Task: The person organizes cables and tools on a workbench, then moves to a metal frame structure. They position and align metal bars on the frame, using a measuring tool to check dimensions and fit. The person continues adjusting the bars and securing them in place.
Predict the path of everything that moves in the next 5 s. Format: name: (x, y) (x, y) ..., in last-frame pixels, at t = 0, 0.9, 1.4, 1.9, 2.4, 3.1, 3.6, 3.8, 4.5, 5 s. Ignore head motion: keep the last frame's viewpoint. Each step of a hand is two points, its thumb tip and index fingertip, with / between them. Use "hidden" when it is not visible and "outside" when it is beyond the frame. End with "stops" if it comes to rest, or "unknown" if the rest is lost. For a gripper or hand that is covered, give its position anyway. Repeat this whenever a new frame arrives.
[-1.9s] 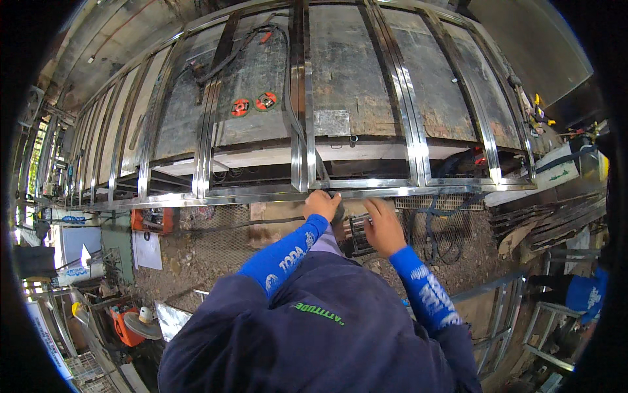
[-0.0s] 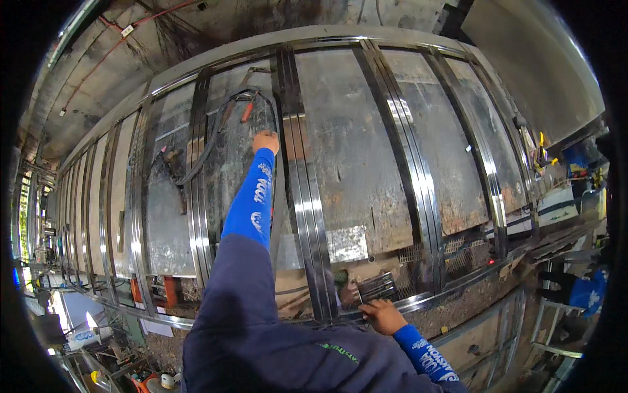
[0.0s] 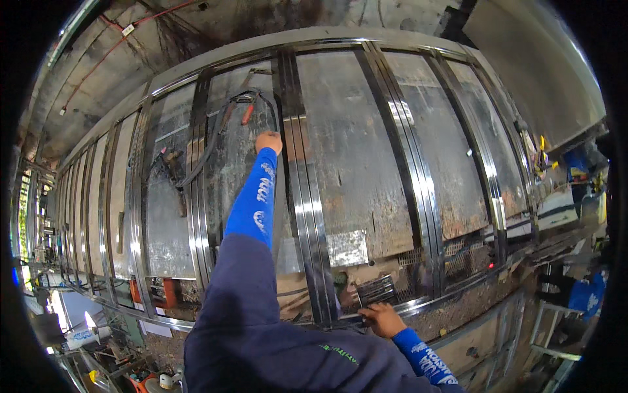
thick black cable: (277, 133) (225, 111) (187, 183) (194, 182) stops
red-handled bar clamp: (246, 95) (246, 95) (246, 95) (246, 95) (255, 103) (322, 229) (465, 369) (466, 374) outside (459, 364)
left hand: (277, 131)/(275, 135) (264, 103)/(265, 102) (217, 126)/(214, 116) (256, 125)/(249, 113) (258, 121)/(256, 108) (257, 241)/(281, 221) (397, 351)/(408, 332) (422, 349)/(423, 327) (436, 364)/(433, 354) (349, 303)/(330, 289)
right hand: (366, 324)/(360, 311) (369, 324)/(364, 314) (368, 325)/(364, 315) (362, 323)/(365, 311) (360, 321)/(362, 309) (387, 294)/(397, 274) (449, 343)/(444, 325) (443, 352)/(451, 339) (439, 374)/(466, 353) (451, 350)/(466, 339)

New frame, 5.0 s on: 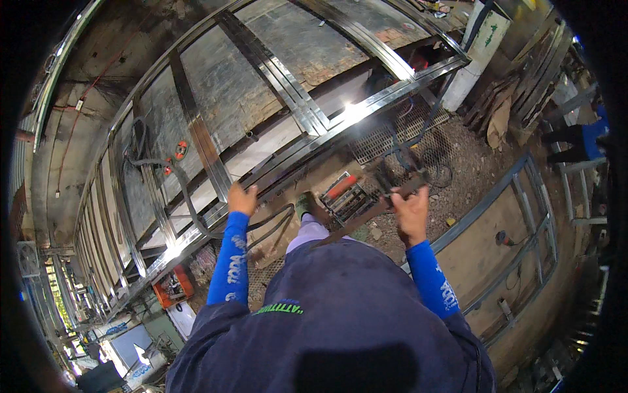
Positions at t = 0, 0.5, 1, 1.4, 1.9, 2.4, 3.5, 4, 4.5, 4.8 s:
red-handled bar clamp: (385, 195) (461, 199) (432, 232) (425, 218) (386, 201) (353, 178) (298, 125) (296, 124) (300, 127) (305, 128)
rectangular stainless steel frame: (200, 133) (196, 129) (192, 119) (183, 111) (193, 76) (238, 64) (276, 31) (265, 37) stops
left hand: (256, 185)/(239, 181) (226, 180)/(210, 183) (226, 182)/(208, 173) (206, 165)/(202, 161) (199, 109)/(202, 106) (242, 77)/(247, 67) (306, 57)/(315, 85) (297, 93)/(304, 100) (306, 141)/(302, 133) (309, 139)/(311, 134)
right hand: (394, 196)/(411, 177) (479, 196)/(481, 189) (439, 228)/(438, 228) (425, 214)/(425, 214) (402, 193)/(400, 190) (372, 177)/(371, 177) (324, 112)/(330, 115) (333, 116)/(341, 115) (329, 120)/(336, 124) (330, 122)/(336, 127)

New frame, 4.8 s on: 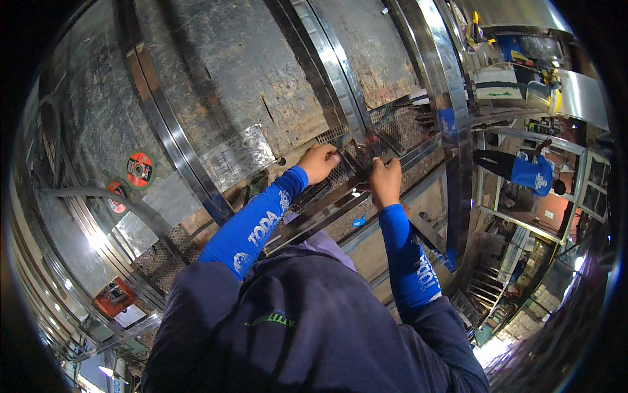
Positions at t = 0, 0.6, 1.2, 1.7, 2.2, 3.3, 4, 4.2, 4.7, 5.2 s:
left hand: (334, 160)/(334, 151) (331, 159)/(319, 146) (330, 162)/(327, 149) (335, 157)/(343, 139) (344, 154)/(340, 148) (342, 157)/(344, 154) (340, 158)/(343, 154) (337, 155)/(338, 152) (339, 160)/(341, 157) (333, 162)/(335, 163)
right hand: (375, 159)/(377, 164) (376, 159)/(379, 164) (373, 158)/(375, 164) (378, 157)/(380, 156) (374, 152)/(397, 146) (353, 154)/(402, 136) (351, 151)/(408, 133) (347, 154)/(408, 133) (354, 150)/(405, 135) (357, 150)/(404, 133)

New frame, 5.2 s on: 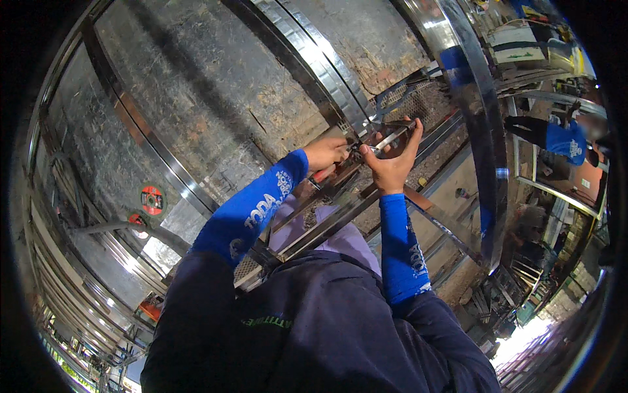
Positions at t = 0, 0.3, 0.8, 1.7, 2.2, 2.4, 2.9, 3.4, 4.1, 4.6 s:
left hand: (344, 158)/(347, 158) (335, 164)/(336, 168) (341, 170)/(342, 161) (346, 158)/(353, 145) (344, 159)/(351, 143) (344, 160)/(353, 143) (344, 157)/(352, 148) (343, 159)/(355, 149) (335, 167)/(332, 172) (338, 155)/(337, 167)

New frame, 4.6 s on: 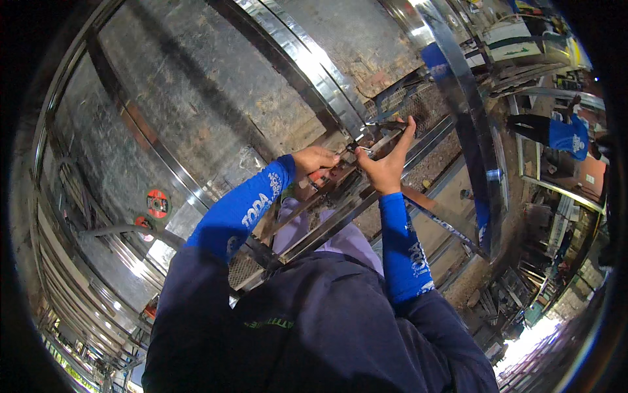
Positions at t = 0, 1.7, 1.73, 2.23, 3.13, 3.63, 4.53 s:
right hand: (357, 150)/(411, 116) (354, 152)/(405, 121) (354, 152)/(404, 120) (357, 148)/(408, 116) (352, 151)/(401, 115) (351, 152)/(399, 116) (349, 152)/(388, 120)

